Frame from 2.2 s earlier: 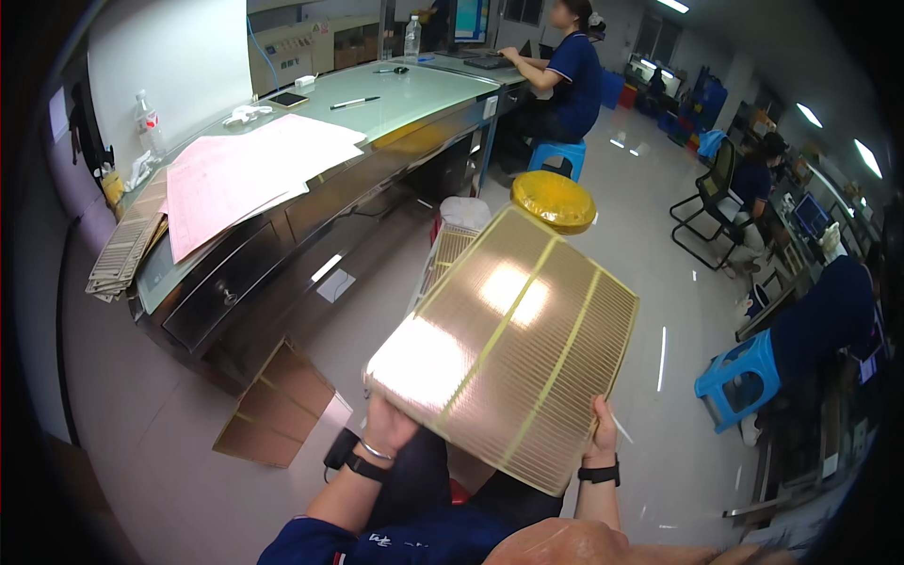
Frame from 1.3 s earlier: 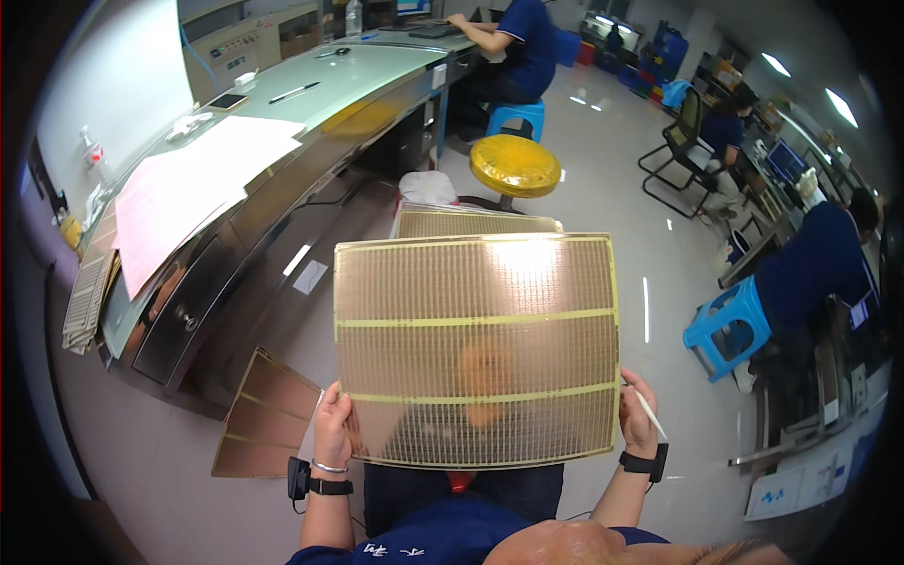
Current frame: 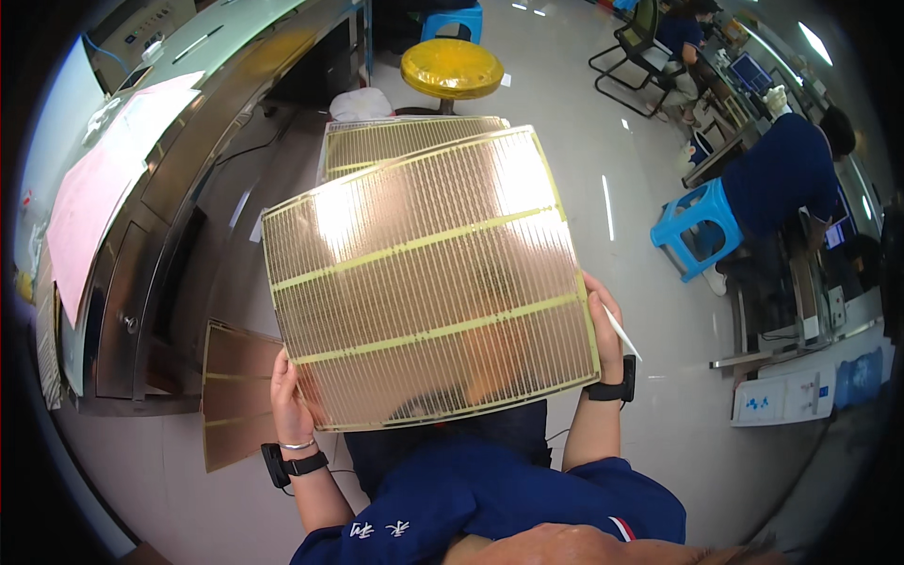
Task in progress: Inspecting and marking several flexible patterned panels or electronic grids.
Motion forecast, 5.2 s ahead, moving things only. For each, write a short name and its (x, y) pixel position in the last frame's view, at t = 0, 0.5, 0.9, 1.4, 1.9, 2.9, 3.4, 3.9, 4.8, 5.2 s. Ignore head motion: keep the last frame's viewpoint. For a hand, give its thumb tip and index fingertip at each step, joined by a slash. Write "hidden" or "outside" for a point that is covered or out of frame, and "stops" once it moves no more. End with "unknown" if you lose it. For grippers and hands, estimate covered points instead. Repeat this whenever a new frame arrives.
copper grid panel with yellow stripes: (428, 285) (432, 295) (416, 286) (446, 328) (452, 319) (449, 329) (423, 320) (425, 288) (435, 288) (441, 277)
white marking pen: (620, 332) (613, 324) (616, 321) (619, 320) (622, 319) (613, 314) stops
left hand: (292, 364)/(296, 341) (292, 366)/(299, 345) (262, 364)/(277, 344) (292, 336)/(281, 322) (298, 344)/(303, 320) (301, 358)/(302, 342) (282, 363)/(275, 346) (284, 354)/(308, 334) (310, 355)/(325, 335) (320, 368)/(332, 344)
right hand: (591, 292)/(575, 274) (583, 285)/(562, 272) (583, 287)/(570, 271) (595, 251)/(569, 241) (599, 268)/(567, 254) (581, 271)/(567, 254) (575, 288)/(554, 277) (585, 285)/(571, 272) (586, 295)/(577, 282) (586, 296)/(579, 283)

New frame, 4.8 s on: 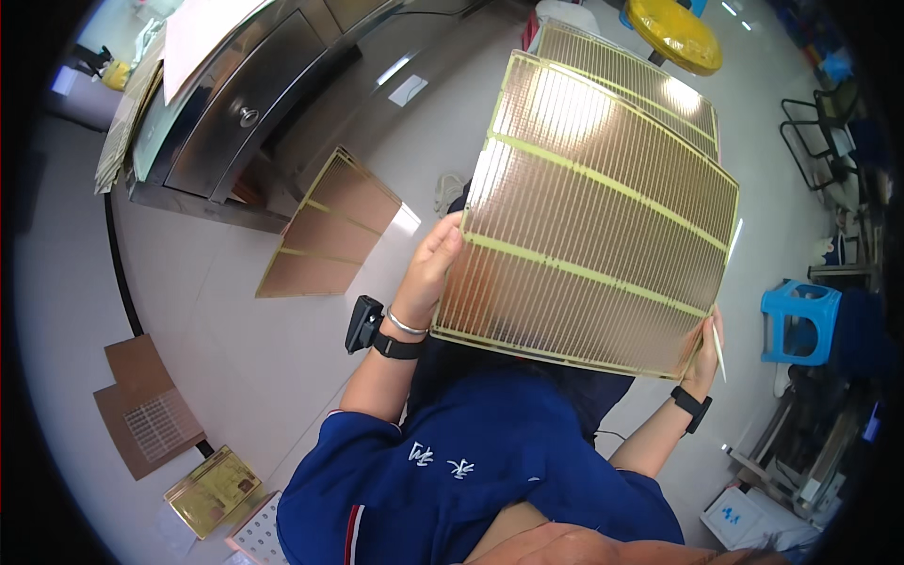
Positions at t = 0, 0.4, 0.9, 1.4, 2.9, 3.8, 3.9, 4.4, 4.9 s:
copper grid panel with yellow stripes: (593, 226) (605, 219) (608, 223) (594, 226) (522, 258) (317, 238) (332, 232) stops
copper grid panel with yellow stripes: (636, 85) (636, 85) (636, 85) (636, 85) (636, 85) (636, 85) (636, 85) (636, 85) (630, 121)
white marking pen: (719, 352) (716, 350) (720, 356) (724, 363) (719, 304) (601, 265) (652, 269) (713, 279) (694, 264)
left hand: (456, 229)/(479, 216) (462, 247)/(483, 229) (446, 240)/(465, 222) (412, 231)/(424, 214) (385, 219)/(391, 193) (329, 314)/(329, 303) (309, 299)/(314, 284) (483, 164)/(495, 160) (506, 158)/(506, 154)
right hand: (711, 317)/(708, 300) (710, 318)/(708, 302) (715, 320)/(713, 303) (713, 333)/(711, 311) (698, 267)/(683, 247) (565, 235)/(547, 230) (627, 233)/(611, 225) (717, 258)/(728, 246) (704, 249)/(711, 234)

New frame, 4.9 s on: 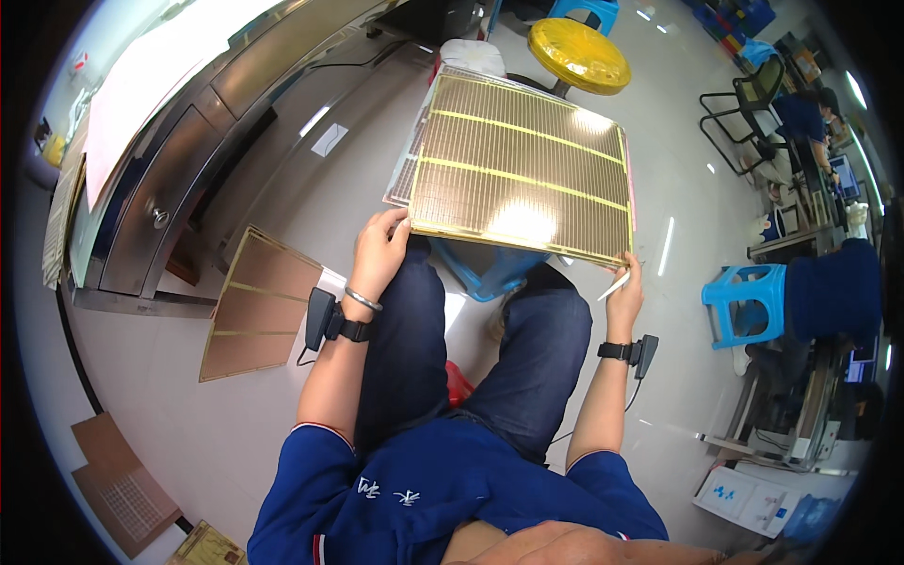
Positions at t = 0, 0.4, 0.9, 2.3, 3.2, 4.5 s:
copper grid panel with yellow stripes: (523, 167) (511, 230) (496, 242) (497, 275) (481, 281) (485, 333)
white marking pen: (614, 287) (648, 312) (661, 335) (656, 370) (651, 365) (673, 349)
left hand: (405, 223)/(405, 217) (384, 302)/(402, 310) (394, 325)/(395, 288) (327, 303)/(351, 304) (316, 312)/(339, 316) (358, 284)/(351, 257)
right hand: (623, 271)/(628, 255) (647, 294)/(650, 285) (649, 310)/(646, 297) (636, 335)/(625, 310) (637, 332)/(625, 323) (670, 309)/(657, 286)

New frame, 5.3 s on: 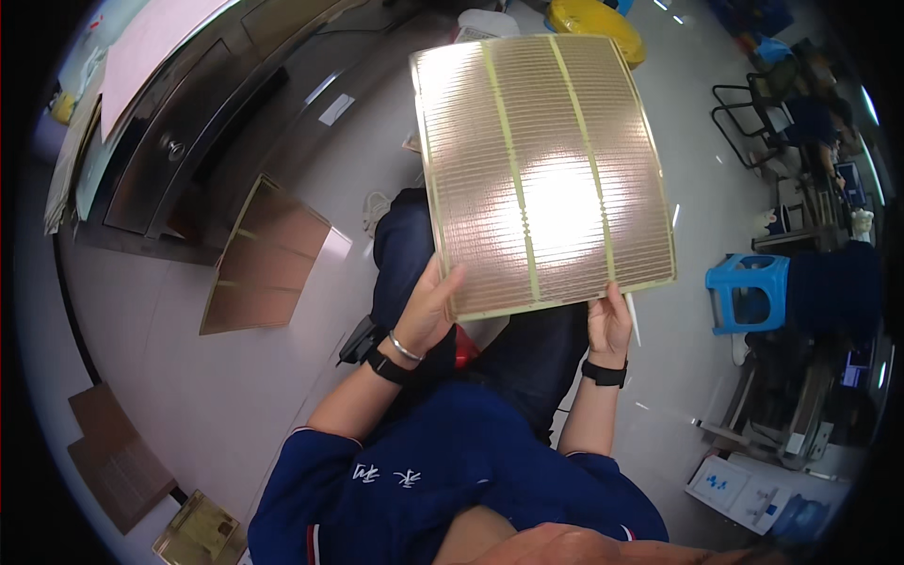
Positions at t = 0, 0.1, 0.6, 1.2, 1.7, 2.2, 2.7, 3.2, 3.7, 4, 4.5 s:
copper grid panel with yellow stripes: (547, 172) (538, 184) (530, 187) (530, 206) (528, 206) (512, 156) (522, 214) (512, 230) (516, 232) (497, 250) (503, 256)
white marking pen: (634, 319) (636, 326) (650, 326) (669, 325) (667, 325) (614, 312) (652, 328) (683, 342) (675, 322) (667, 333) (663, 347)
left hand: (449, 261)/(463, 241) (452, 262)/(457, 236) (433, 270)/(439, 242) (401, 266)/(411, 243) (378, 262)/(388, 241) (385, 269)/(428, 230) (381, 272)/(395, 254) (349, 255)/(365, 248) (330, 256)/(345, 247) (328, 259)/(339, 247) (340, 262)/(347, 250)
right hand: (621, 281)/(619, 260) (620, 287)/(616, 266) (660, 287)/(647, 266) (653, 284)/(641, 262) (649, 288)/(635, 260) (595, 277)/(596, 242) (687, 293)/(681, 261) (683, 294)/(675, 269) (673, 286)/(667, 265) (658, 298)/(645, 276) (644, 313)/(635, 291)

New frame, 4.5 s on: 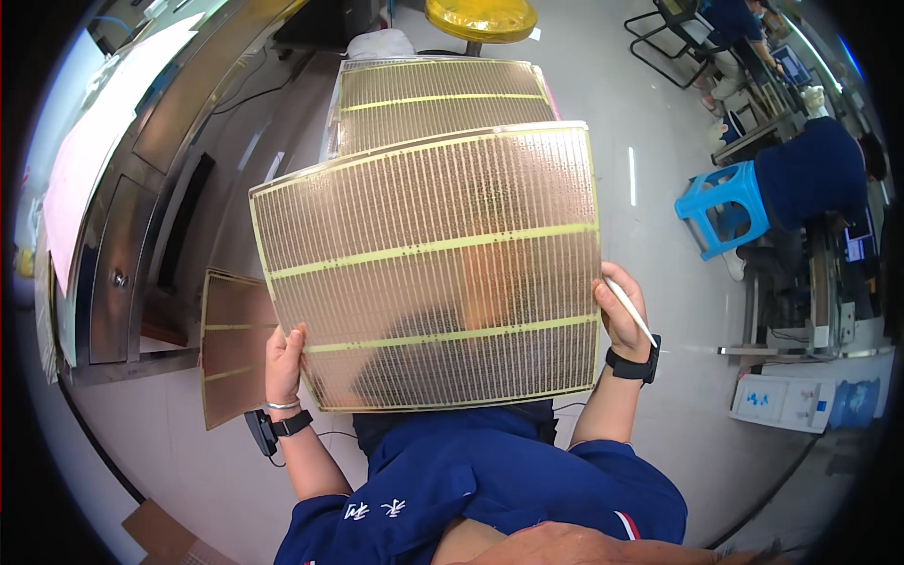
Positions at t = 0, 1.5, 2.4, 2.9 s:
copper grid panel with yellow stripes: (435, 277) (447, 273) (441, 271) (407, 328)
white marking pen: (631, 312) (645, 295) (644, 302) (645, 255)
left hand: (296, 329)/(301, 314) (286, 314)/(290, 284) (279, 320)/(277, 299) (236, 332)/(228, 317)
right hand: (599, 285)/(585, 264) (636, 239)/(611, 225) (625, 250)/(605, 225) (636, 231)/(631, 209)

